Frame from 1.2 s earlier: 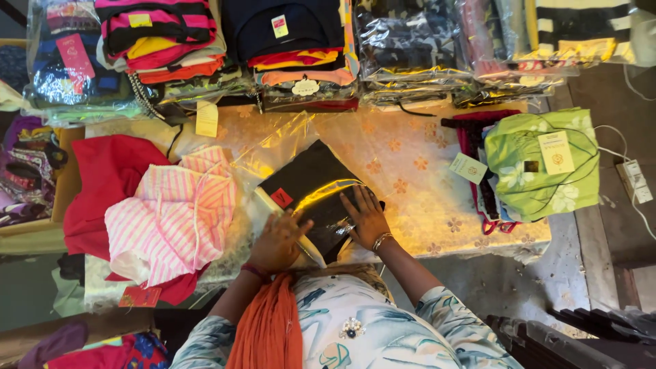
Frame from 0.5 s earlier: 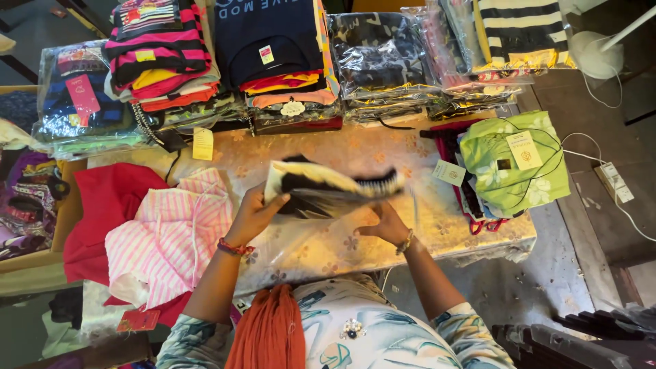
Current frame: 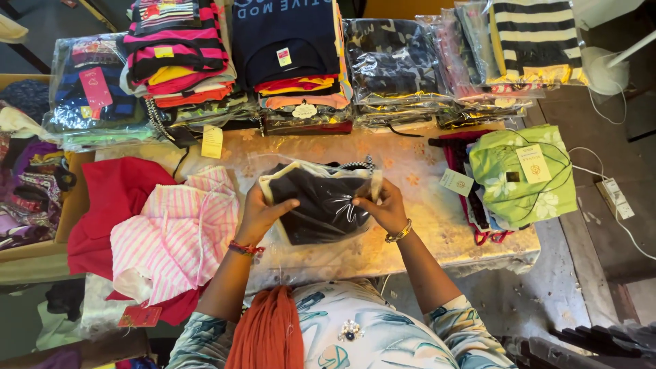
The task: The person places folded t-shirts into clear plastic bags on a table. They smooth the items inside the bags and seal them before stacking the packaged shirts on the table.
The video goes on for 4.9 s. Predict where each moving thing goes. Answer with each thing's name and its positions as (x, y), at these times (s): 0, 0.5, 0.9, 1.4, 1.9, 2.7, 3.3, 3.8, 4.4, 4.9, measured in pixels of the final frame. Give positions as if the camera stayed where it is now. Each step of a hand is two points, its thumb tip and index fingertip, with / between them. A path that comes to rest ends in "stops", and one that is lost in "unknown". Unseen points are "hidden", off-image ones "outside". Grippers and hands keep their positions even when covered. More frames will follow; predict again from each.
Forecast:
black folded t-shirt in clear plastic bag: (320, 201) (329, 196) (341, 200) (315, 161) (302, 199) (313, 212) (307, 199) stops
left hand: (296, 202)/(286, 172) (276, 182)/(292, 179) (313, 197)/(305, 169) (301, 190)/(291, 179) (298, 205)/(294, 183) (295, 171)/(282, 159) (344, 232)/(340, 228) (350, 226)/(344, 219) (354, 232)/(350, 225) (348, 236)/(339, 228)
right hand: (355, 203)/(361, 193) (369, 206)/(369, 184) (412, 185)/(393, 186) (352, 236)/(348, 220) (395, 212)/(397, 206) (365, 238)/(366, 230) (354, 251)/(344, 238) (325, 242)/(316, 222) (326, 233)/(312, 214) (305, 199)/(305, 168)

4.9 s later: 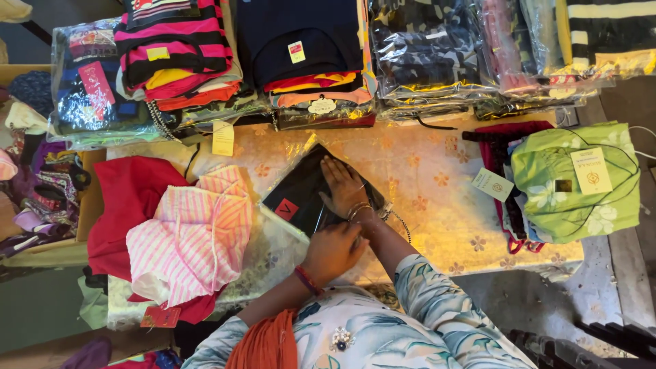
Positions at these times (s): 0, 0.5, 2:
black folded t-shirt in clear plastic bag: (320, 195) (324, 201) (326, 181)
left hand: (366, 243)/(357, 233) (320, 191)/(311, 168) (363, 219)/(357, 185)
right hand: (323, 193)/(323, 160) (321, 199)/(319, 167) (336, 241)/(332, 217)

